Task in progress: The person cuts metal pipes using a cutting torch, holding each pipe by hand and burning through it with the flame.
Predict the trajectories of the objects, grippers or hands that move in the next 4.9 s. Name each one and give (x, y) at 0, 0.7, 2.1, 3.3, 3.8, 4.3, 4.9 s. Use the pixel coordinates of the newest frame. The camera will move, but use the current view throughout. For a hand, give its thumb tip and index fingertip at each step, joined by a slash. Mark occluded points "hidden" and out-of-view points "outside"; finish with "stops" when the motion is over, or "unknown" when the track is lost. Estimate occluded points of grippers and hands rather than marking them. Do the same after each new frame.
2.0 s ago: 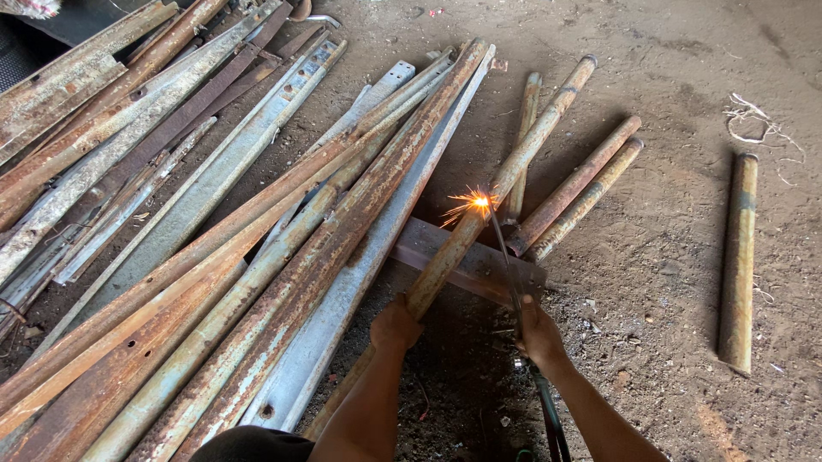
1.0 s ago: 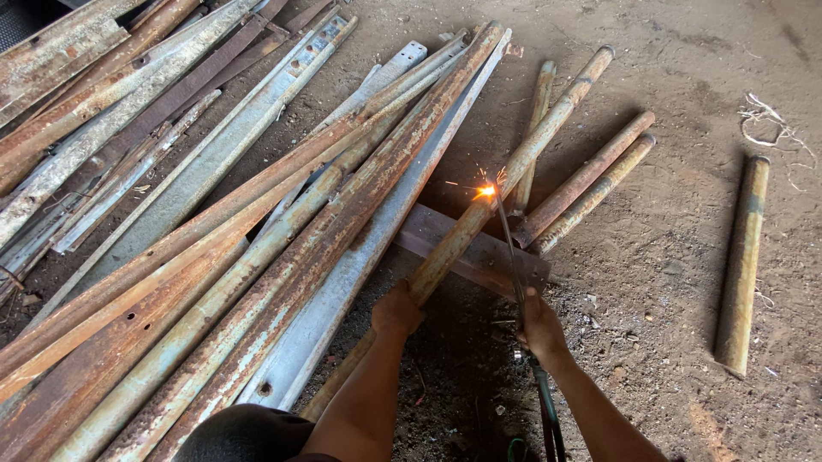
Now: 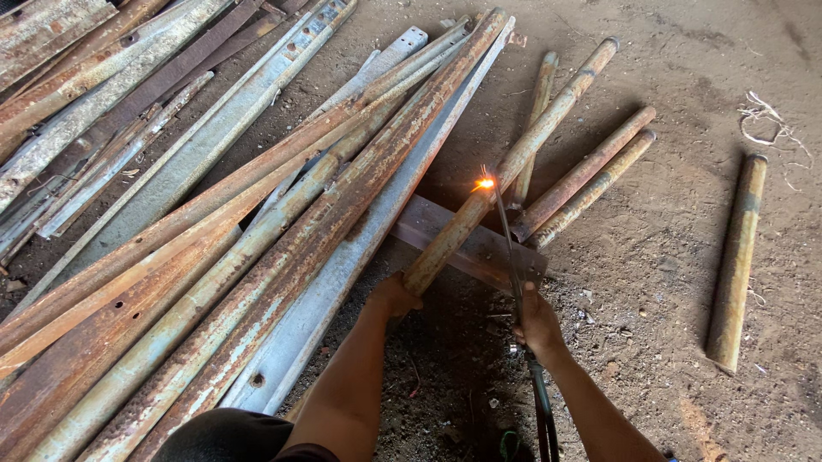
left hand: (421, 308)/(404, 277) (420, 308)/(399, 272) (424, 310)/(402, 276) (432, 297)/(416, 263) (434, 296)/(416, 255) stops
right hand: (532, 284)/(506, 302) (532, 285)/(506, 300) (533, 287)/(518, 322) (538, 288)/(512, 306) (540, 283)/(514, 312) (537, 286)/(515, 317) (533, 286)/(506, 305)

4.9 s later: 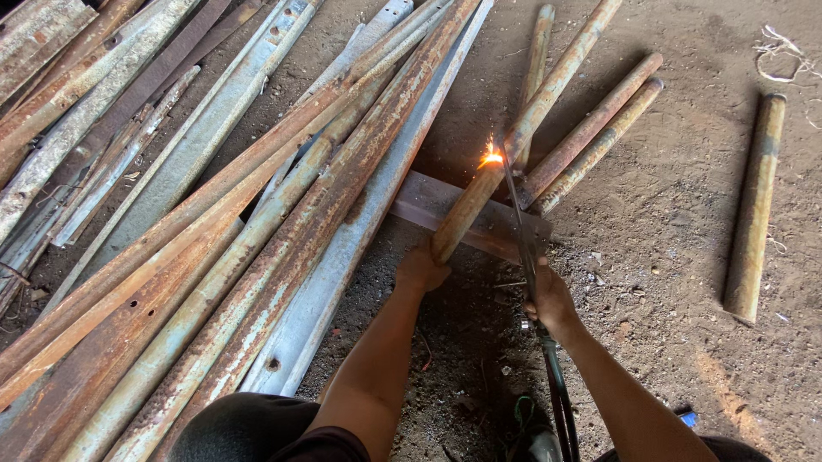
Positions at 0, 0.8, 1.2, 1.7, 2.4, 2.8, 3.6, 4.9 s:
long rusty metal pipe: (464, 212) (469, 218) (470, 217) (473, 217) (474, 215) (474, 215) (476, 221) (480, 224)
left hand: (446, 274)/(426, 235) (449, 281)/(432, 250) (452, 282)/(430, 244) (454, 282)/(435, 248) (454, 282)/(434, 250) (456, 281)/(435, 250) (459, 277)/(442, 253) (461, 290)/(438, 262)
right hand: (546, 259)/(520, 280) (553, 263)/(530, 292) (554, 262)/(538, 303) (555, 263)/(537, 300) (554, 261)/(538, 300) (554, 261)/(539, 299) (553, 264)/(539, 303) (562, 266)/(544, 302)

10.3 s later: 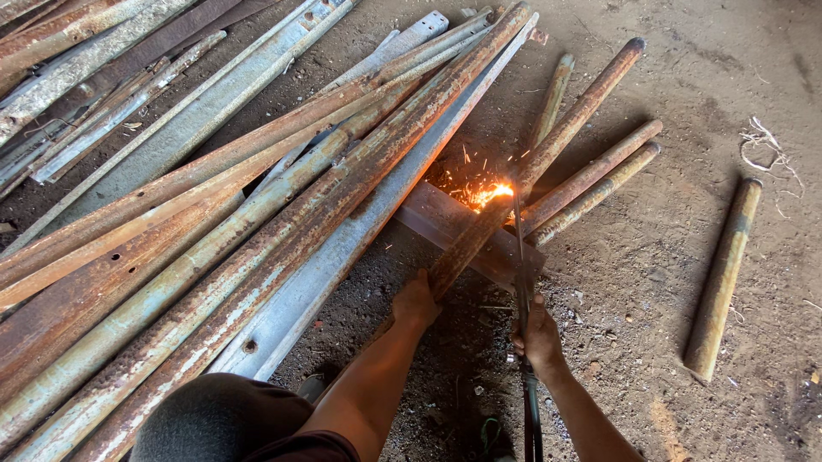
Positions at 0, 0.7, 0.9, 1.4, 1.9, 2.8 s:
left hand: (441, 310)/(423, 278) (440, 311)/(418, 273) (442, 309)/(417, 269) (439, 314)/(422, 269) (429, 318)/(414, 277) (424, 314)/(413, 270)

